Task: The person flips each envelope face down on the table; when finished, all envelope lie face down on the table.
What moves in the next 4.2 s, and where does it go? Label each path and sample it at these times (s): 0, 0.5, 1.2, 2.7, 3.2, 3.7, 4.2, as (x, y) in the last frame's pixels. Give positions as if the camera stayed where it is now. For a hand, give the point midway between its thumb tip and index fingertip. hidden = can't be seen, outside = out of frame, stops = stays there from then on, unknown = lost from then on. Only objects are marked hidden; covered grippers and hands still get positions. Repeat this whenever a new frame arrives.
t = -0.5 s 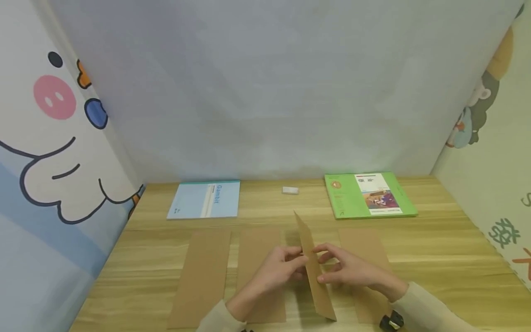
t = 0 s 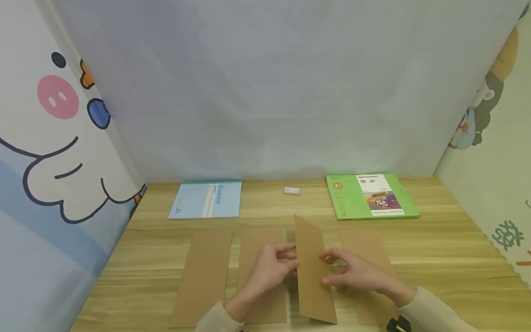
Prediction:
left hand: (294, 249) (290, 252) (288, 262) (287, 268) (308, 264) (327, 267) (339, 269)
right hand: (315, 262) (321, 261) (324, 263) (325, 261) (351, 250) (370, 253) (377, 259)

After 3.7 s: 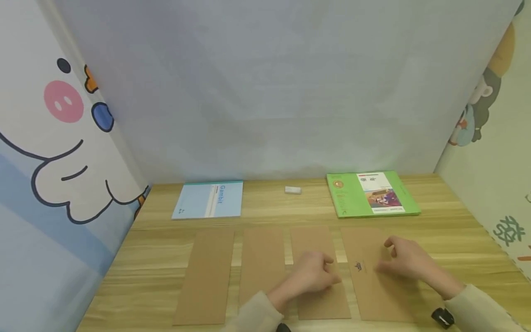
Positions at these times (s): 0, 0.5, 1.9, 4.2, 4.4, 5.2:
left hand: (329, 264) (340, 266) (345, 279) (369, 249) stops
right hand: (371, 250) (378, 256) (381, 259) unknown

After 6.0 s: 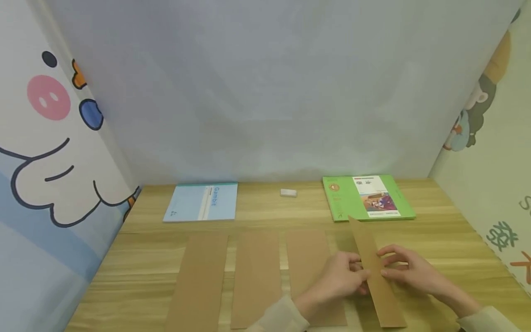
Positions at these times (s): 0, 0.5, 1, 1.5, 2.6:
left hand: (359, 263) (347, 259) (341, 269) (341, 279) unknown

